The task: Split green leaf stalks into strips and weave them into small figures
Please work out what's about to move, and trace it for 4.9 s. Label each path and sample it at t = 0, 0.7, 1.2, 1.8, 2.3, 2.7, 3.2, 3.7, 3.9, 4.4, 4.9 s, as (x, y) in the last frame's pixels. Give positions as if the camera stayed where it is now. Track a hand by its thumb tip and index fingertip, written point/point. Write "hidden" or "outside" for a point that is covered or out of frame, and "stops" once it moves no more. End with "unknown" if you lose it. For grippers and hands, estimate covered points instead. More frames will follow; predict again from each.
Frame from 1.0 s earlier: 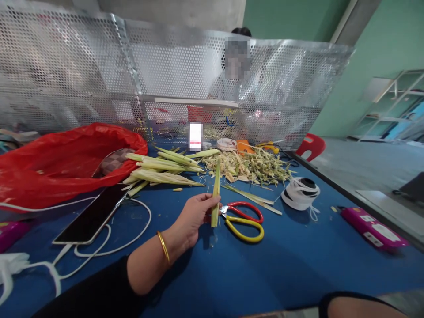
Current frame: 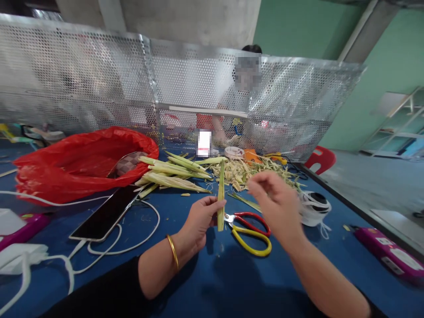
pale green husk leaf: (221, 196) (227, 199) (226, 199) (223, 192) (224, 194) (220, 192) (215, 185) (219, 181) stops
right hand: (248, 179)/(246, 177) (229, 198)/(231, 203) (230, 198)/(233, 204) (228, 197)/(228, 199) (248, 182)/(251, 186) (259, 184)/(258, 179) (222, 203)/(225, 208) (225, 201)/(228, 206) (222, 199)/(228, 207) (224, 202)/(226, 208) (225, 204)/(225, 209)

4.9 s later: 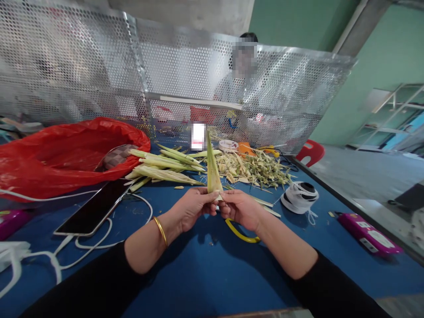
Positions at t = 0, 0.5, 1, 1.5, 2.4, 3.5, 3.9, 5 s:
pale green husk leaf: (213, 171) (209, 172) (207, 174) (209, 176) (208, 174) (204, 182) (207, 184) (218, 176)
left hand: (224, 194)/(223, 198) (222, 194)/(219, 196) (214, 199)/(212, 205) (212, 202)/(212, 208) (219, 197)/(217, 205) (223, 190)/(219, 199) (224, 195)/(222, 204) (223, 188)/(219, 200)
right hand: (218, 195)/(218, 200) (218, 193)/(220, 197) (222, 199)/(220, 205) (222, 202)/(223, 206) (219, 196)/(219, 199) (217, 199)/(222, 205) (224, 202)/(227, 206) (220, 198)/(225, 205)

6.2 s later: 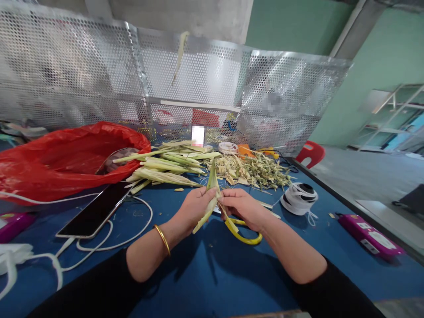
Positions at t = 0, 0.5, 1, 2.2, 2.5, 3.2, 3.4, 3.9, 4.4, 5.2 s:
pale green husk leaf: (211, 193) (182, 190) (191, 187) (222, 184) (224, 180) (225, 179) (218, 184) (212, 183) stops
left hand: (219, 189)/(218, 201) (192, 176)/(189, 182) (199, 174)/(197, 184) (221, 195)/(220, 196) (219, 192)/(216, 195) (215, 184)/(220, 192) (225, 195)/(220, 193) (221, 198)/(220, 192) (219, 197)/(219, 190) (223, 201)/(220, 195)
right hand: (216, 200)/(221, 207) (229, 193)/(235, 202) (233, 187)/(239, 193) (221, 192)/(230, 200) (224, 187)/(231, 195) (219, 190)/(221, 192) (219, 193)/(223, 196) (218, 199)/(221, 196) (217, 197)/(222, 198) (218, 199)/(221, 202)

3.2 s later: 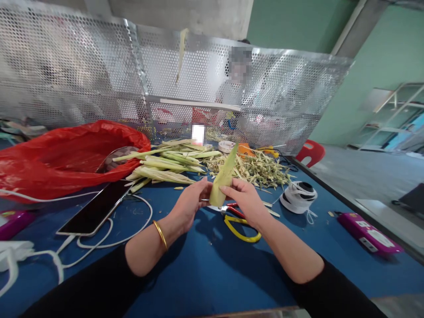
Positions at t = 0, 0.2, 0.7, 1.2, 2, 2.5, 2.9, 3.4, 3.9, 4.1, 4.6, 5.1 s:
pale green husk leaf: (224, 178) (217, 182) (212, 181) (210, 180) (210, 182) (207, 184) (204, 180) (215, 195) (213, 197) (208, 206) (200, 199) (199, 200)
left hand: (214, 183)/(219, 191) (224, 193)/(219, 192) (220, 197)/(220, 190) (219, 195)/(218, 189) (222, 199)/(219, 193) (216, 184)/(214, 190) (211, 181)/(204, 187) (219, 186)/(223, 195) (221, 188)/(219, 197) (223, 193)/(215, 199) (208, 177)/(202, 188) (204, 180)/(204, 188)
right hand: (219, 189)/(220, 191) (218, 192)/(222, 195) (217, 197)/(220, 194) (216, 196)/(222, 197) (217, 197)/(220, 201) (214, 200)/(218, 205) (217, 198)/(219, 202) (218, 191)/(220, 198) (214, 199)/(218, 199) (211, 203)/(217, 204) (214, 199)/(221, 206) (221, 190)/(220, 198)

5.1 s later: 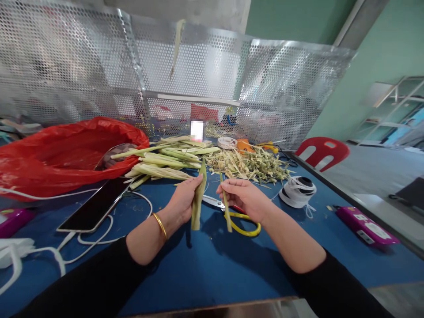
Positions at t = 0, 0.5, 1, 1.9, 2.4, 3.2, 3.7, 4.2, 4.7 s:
pale green husk leaf: (199, 196) (206, 197) (216, 175) (214, 176) (214, 176) (213, 176) (215, 177) (214, 179) (218, 175)
narrow green leaf strip: (226, 205) (238, 189) hidden hidden hidden hidden hidden hidden hidden
left hand: (203, 176)/(203, 184) (211, 179)/(207, 182) (224, 187)/(220, 191) (221, 189)/(218, 192) (221, 190)/(221, 195) (221, 187)/(217, 191) (224, 190)/(216, 193) (224, 192)/(217, 195) (220, 184)/(217, 191)
right hand: (220, 186)/(219, 194) (237, 165)/(236, 170) (219, 185)/(222, 190) (214, 192)/(217, 197) (215, 195)/(216, 197) (217, 187)/(218, 192) (216, 192)/(219, 198) (217, 196)/(219, 200) (216, 190)/(216, 195)

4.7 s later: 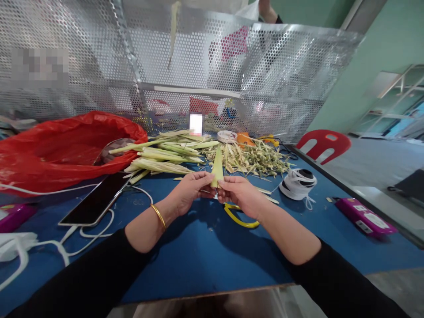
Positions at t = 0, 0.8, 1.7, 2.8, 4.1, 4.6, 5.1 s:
pale green husk leaf: (217, 168) (223, 173) (220, 179) (218, 202) (217, 217) (216, 223) (197, 219)
wide green leaf strip: hidden hidden hidden hidden hidden (251, 217) (230, 211)
left hand: (219, 177)/(217, 184) (221, 181)/(218, 188) (223, 186)/(225, 191) (221, 177)/(223, 187) (221, 179)/(224, 187) (217, 176)/(214, 186) (215, 168)/(216, 178)
right hand: (216, 183)/(216, 188) (223, 172)/(223, 180) (219, 176)/(219, 185) (216, 186)/(224, 192) (219, 177)/(221, 189) (222, 182)/(230, 189) (218, 176)/(225, 188)

